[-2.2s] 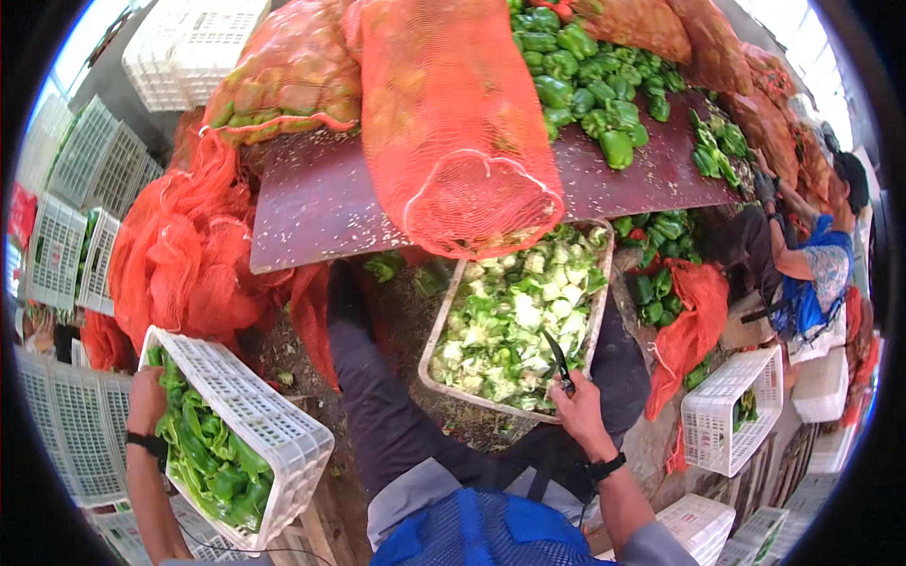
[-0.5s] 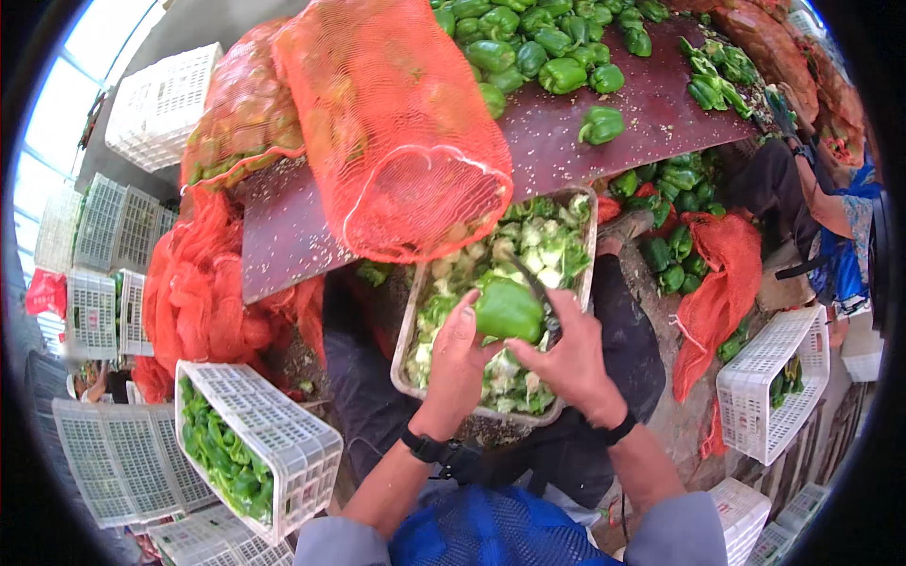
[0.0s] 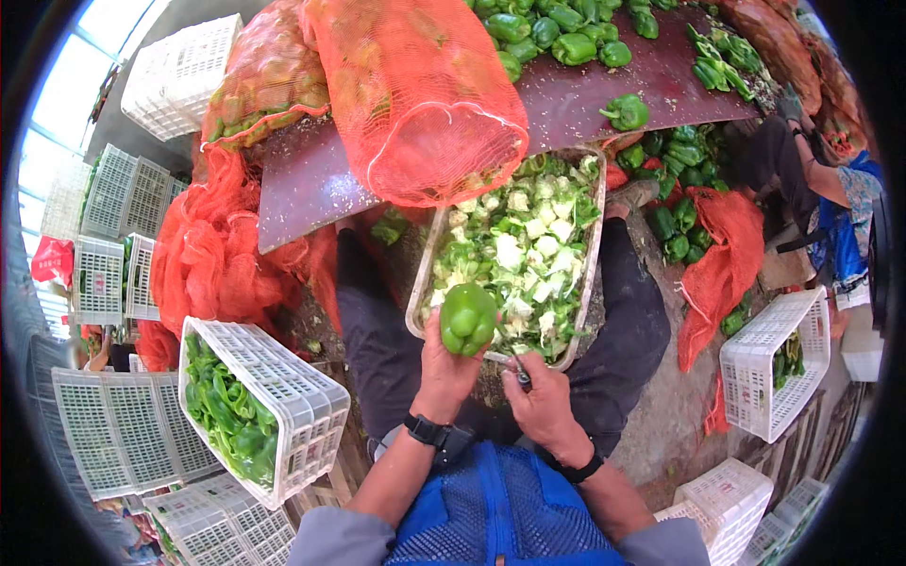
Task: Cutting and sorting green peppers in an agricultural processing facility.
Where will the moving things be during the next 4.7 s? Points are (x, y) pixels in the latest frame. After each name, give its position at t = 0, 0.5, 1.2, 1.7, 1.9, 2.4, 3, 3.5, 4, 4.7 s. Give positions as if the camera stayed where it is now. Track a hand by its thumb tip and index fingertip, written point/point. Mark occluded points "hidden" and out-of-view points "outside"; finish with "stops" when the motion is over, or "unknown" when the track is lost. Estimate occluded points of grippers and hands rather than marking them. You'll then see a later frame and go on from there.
curved black knife: (518, 371) (506, 365) (492, 336) (487, 342) (480, 328) (501, 297) (502, 302) (517, 311) (489, 303) (518, 313)
green bell pepper: (467, 318) (482, 327) (472, 320) (473, 320) (468, 323) (443, 336) (475, 348) (501, 343) (427, 322) (205, 465)
left hand: (435, 308)/(465, 296) (451, 323)/(473, 313) (470, 321)/(466, 315) (470, 325)/(455, 314) (458, 329)/(461, 316) (412, 325)/(459, 318) (469, 342)/(490, 343) (487, 331)/(510, 331) (425, 341)/(403, 317) (235, 459)/(206, 448)
right hand: (508, 374)/(514, 367) (502, 372)/(511, 367) (496, 367)/(503, 357) (487, 357)/(495, 351) (485, 353)/(484, 347) (494, 323)/(496, 329) (485, 330)/(487, 341) (501, 339)/(504, 347) (473, 339)/(472, 338) (518, 345)/(519, 337)

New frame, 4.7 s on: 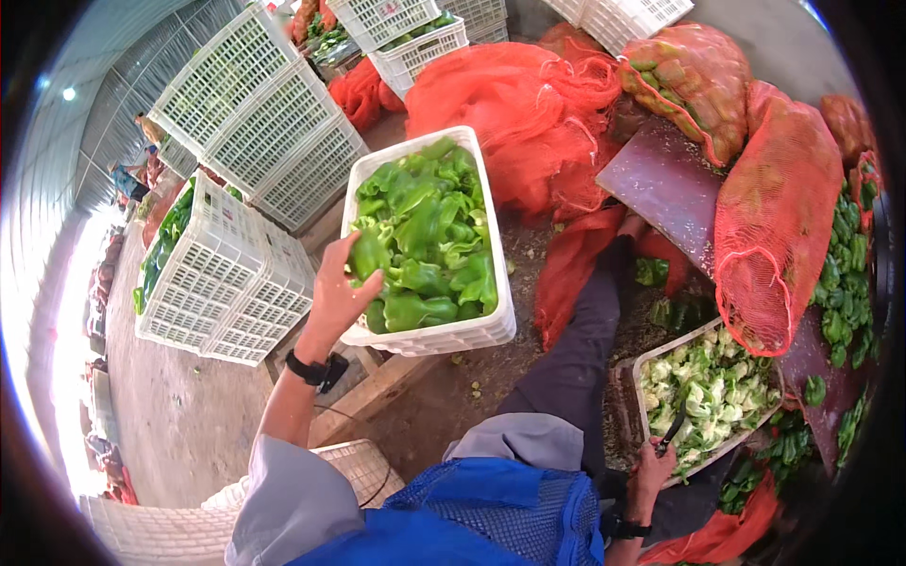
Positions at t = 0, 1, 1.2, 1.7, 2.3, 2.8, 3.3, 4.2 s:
curved black knife: (672, 427) hidden hidden (698, 424) (680, 418) (715, 438) (668, 419) (697, 446)
green pepper half: hidden hidden (687, 395) (654, 428) (639, 441) (656, 427) (643, 434) (672, 413)
left hand: (383, 275)/(363, 233) (382, 294)/(390, 274) (508, 336)/(524, 323) (667, 402)/(669, 407) (648, 424)/(654, 425) (662, 408)/(671, 416) (660, 420)/(660, 413) (671, 426)/(681, 386)
right hand: (648, 444)/(654, 440) (685, 394)/(700, 398) (683, 400)/(702, 394) (666, 437)/(674, 426) (664, 428)/(655, 435) (692, 439)/(688, 442) (652, 432)/(648, 436) (675, 448)/(666, 452)

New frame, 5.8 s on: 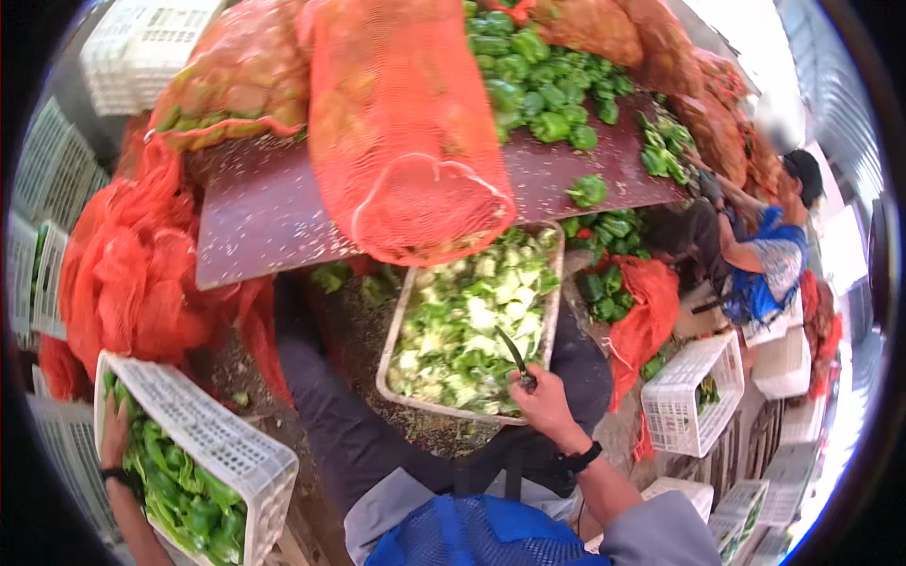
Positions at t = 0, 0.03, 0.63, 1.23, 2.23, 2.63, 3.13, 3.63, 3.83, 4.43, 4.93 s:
curved black knife: (515, 358) (524, 350) (617, 188) (570, 235) (565, 348) (503, 410) (524, 387) (534, 367) (544, 376) (526, 376) (497, 388)
dark green bell pepper: (587, 190) (587, 190) (589, 193) (548, 269) (481, 396) (476, 394) (475, 402) (478, 404) (487, 404) (497, 413) (461, 380)
left hand: (122, 403)/(109, 380) (118, 402)/(106, 379) (322, 406)/(324, 389) (485, 355)/(474, 311) (491, 417)/(467, 376) (494, 417)/(461, 375) (490, 423)/(459, 378) (489, 436)/(457, 375) (501, 436)/(467, 370) (514, 442)/(487, 390) (465, 401)/(449, 363)
right hand: (516, 383)/(517, 379) (521, 377)/(523, 372) (602, 182)/(604, 199) (563, 281)/(550, 247) (556, 385)/(557, 364) (513, 434)/(523, 388) (529, 402)/(530, 370) (519, 400)/(514, 394) (516, 412)/(516, 403) (510, 404)/(513, 386) (499, 413)/(498, 408)

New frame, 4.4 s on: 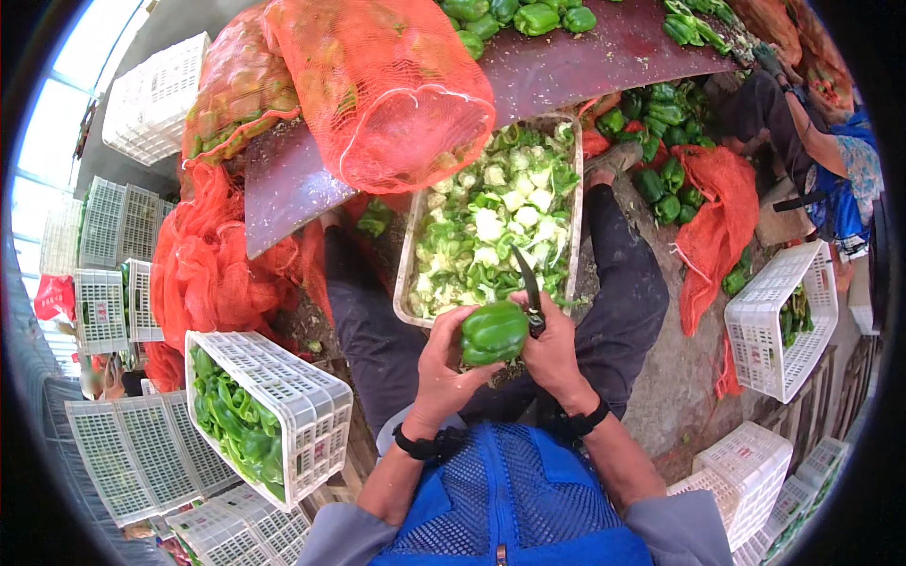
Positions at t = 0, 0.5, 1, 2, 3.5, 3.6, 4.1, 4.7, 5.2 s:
curved black knife: (529, 290) (513, 307) (504, 296) hidden hidden hidden (497, 270) (478, 311) (489, 286)
dark green bell pepper: (494, 333) (475, 301) (478, 278) (468, 285) (471, 284) (471, 284) (454, 295) (451, 310) (470, 315)
left hand: (504, 366)/(474, 307) (482, 323)/(453, 284) (483, 303)/(450, 259) (475, 295)/(447, 270) (479, 286)/(462, 273) (477, 286)/(462, 272) (466, 306)/(453, 281) (425, 301)/(445, 285) (450, 309)/(467, 296)
right hand: (514, 323)/(514, 303) (517, 335)/(518, 330) (513, 326)/(516, 316) (493, 309)/(499, 306) (508, 311)/(509, 309) (510, 306)/(512, 306) (523, 293)/(533, 291) (467, 321)/(472, 309) (481, 308)/(485, 308)

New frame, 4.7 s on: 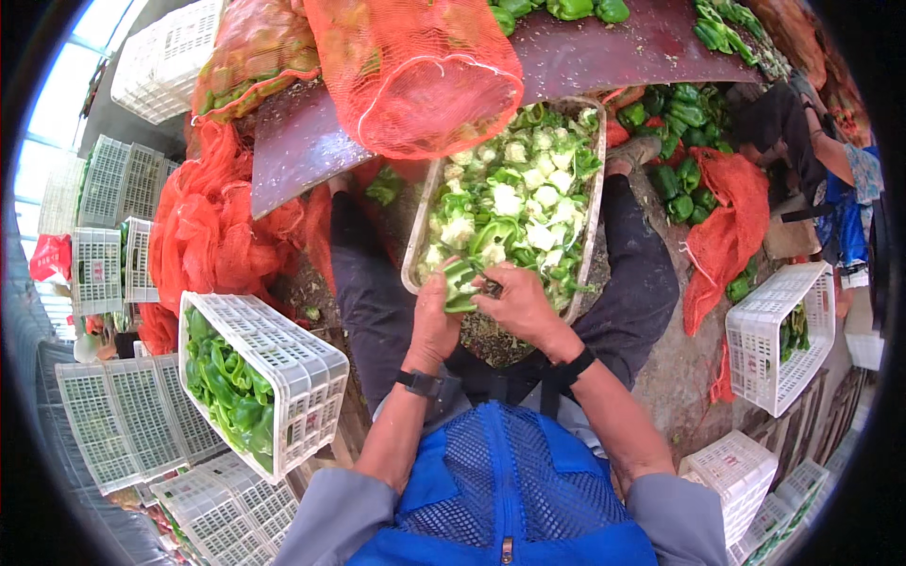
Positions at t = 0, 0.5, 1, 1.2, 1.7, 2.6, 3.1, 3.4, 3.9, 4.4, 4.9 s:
curved black knife: (490, 287) (502, 263) (504, 265) (496, 276) (495, 256) (493, 226) (480, 233) (450, 284) (476, 304) (506, 342) (477, 291)
dark green bell pepper: (462, 284) (480, 291) (490, 296) (483, 301) (419, 295) (187, 406) hidden hidden hidden hidden hidden
dark green pepper half: (495, 235) hidden hidden hidden (489, 240) (481, 249) (476, 254) (454, 317) (476, 339) (459, 321) (467, 325)
left hand: (435, 272)/(456, 258) (460, 283)/(478, 271) (467, 279)/(487, 267) (473, 284)/(486, 273) (416, 298)/(409, 278) (192, 404)/(181, 400) (195, 397)/(181, 384) (355, 347)/(360, 319) (477, 322)/(486, 289) (441, 305)/(457, 284) (446, 303)/(465, 277)
right hand: (477, 296)/(483, 284) (492, 284)/(495, 285) (497, 294)/(502, 296) (484, 303)/(486, 303) (489, 266)/(497, 250) (498, 267)/(507, 243) (476, 281)/(485, 264) (463, 341)/(459, 322) (461, 368)/(468, 346) (479, 364)/(493, 329) (464, 332)/(468, 330)

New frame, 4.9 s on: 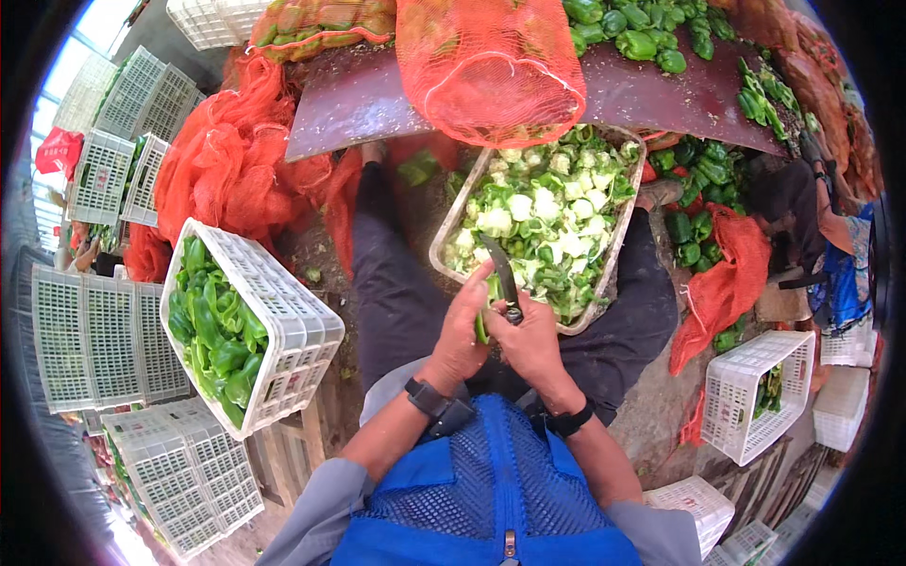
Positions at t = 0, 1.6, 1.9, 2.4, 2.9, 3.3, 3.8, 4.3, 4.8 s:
curved black knife: (505, 279) (500, 237) (530, 231) (564, 240) (556, 255) (576, 254) (579, 261) stops
dark green pepper half: (486, 311) (459, 297) (275, 311) hidden hidden hidden hidden hidden hidden
left hand: (474, 284)/(493, 265) (437, 282)/(444, 257) (287, 301)/(256, 280) (277, 325)/(251, 304) (230, 328)/(203, 301) (199, 327)/(180, 315) (209, 329)/(203, 318) (192, 324)/(175, 306) (194, 316)/(190, 299)
right hand: (486, 315)/(488, 315) (470, 273)/(470, 273) (518, 260)/(522, 264) (559, 274)/(560, 263) (555, 285)/(556, 273) (574, 285)/(572, 276) (579, 287)/(581, 284) (583, 290)/(585, 283) (581, 297)/(581, 287)

